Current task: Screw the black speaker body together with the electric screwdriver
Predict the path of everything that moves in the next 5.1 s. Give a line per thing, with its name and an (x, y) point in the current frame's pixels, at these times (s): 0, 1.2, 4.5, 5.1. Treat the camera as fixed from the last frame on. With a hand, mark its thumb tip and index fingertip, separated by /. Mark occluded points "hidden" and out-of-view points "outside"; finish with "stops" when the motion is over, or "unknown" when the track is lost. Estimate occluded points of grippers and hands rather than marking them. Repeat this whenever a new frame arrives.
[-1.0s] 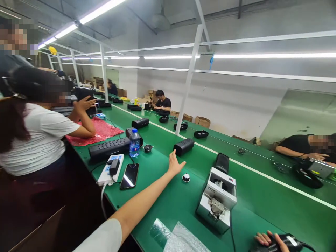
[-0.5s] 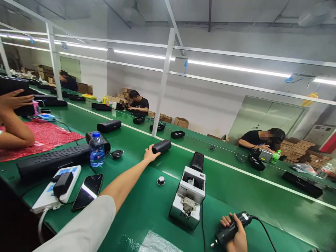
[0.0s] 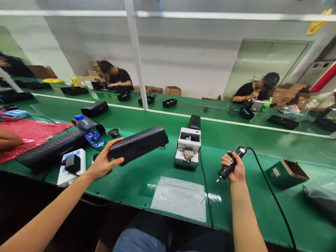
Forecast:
black speaker body: (139, 144) hidden (183, 199) (182, 199)
black electric screwdriver: (232, 163) (219, 196) (202, 123) (182, 130)
right hand: (232, 152)/(228, 156) (203, 203)/(211, 189) (191, 122)/(195, 122) unknown

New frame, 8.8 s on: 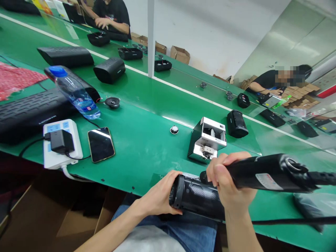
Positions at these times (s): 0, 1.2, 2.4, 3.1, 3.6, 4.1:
black electric screwdriver: (257, 173) (281, 136) (316, 178) (302, 188) (291, 142) (280, 137)
left hand: (180, 216)/(185, 176) (180, 214)/(185, 176) (179, 211)/(184, 174) (177, 210)/(184, 174) (172, 205)/(180, 169) (174, 207)/(180, 168)
right hand: (213, 163)/(224, 165) (250, 125)/(258, 129) (279, 160)/(296, 162) (260, 172)/(272, 177) (260, 129)/(271, 133) (254, 128)/(263, 130)

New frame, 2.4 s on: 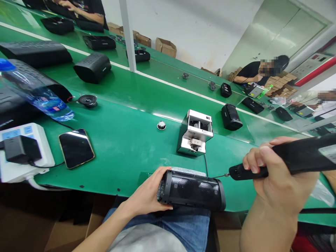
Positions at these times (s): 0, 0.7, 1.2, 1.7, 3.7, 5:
black electric screwdriver: (289, 158) (278, 170) (267, 127) (257, 123) hidden outside
left hand: (170, 207)/(173, 170) (168, 206)/(173, 170) (163, 202)/(168, 165) (165, 203)/(168, 164) (169, 205)/(169, 164) (175, 211)/(168, 163)
right hand: (257, 145)/(272, 146) (241, 159)/(252, 162) (238, 116)/(249, 119) (233, 115)/(243, 117) unknown

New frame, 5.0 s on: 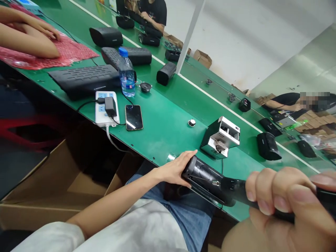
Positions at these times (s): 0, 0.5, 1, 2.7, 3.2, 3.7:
black speaker body: (208, 181) (202, 177) (198, 177) (210, 180) (197, 174) (206, 179)
black electric screwdriver: (281, 200) (225, 175) (254, 177) hidden hidden hidden
left hand: (192, 192)/(197, 151) (192, 196)/(201, 156) (191, 195)/(199, 157) (190, 186)/(198, 154) (190, 175)/(194, 153) (185, 181)/(194, 153)
right hand: (273, 182)/(319, 190) (214, 169)/(225, 170) (220, 170)/(230, 170) unknown

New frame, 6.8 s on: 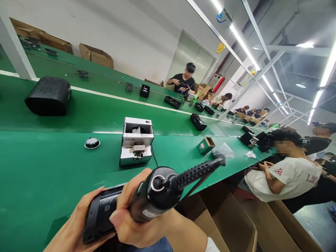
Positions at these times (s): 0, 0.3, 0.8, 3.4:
black electric screwdriver: (152, 196) (166, 203) (171, 117) (183, 148)
right hand: (82, 236)/(124, 212) (117, 226)/(130, 204) (148, 114)/(158, 115) (174, 138)/(190, 130)

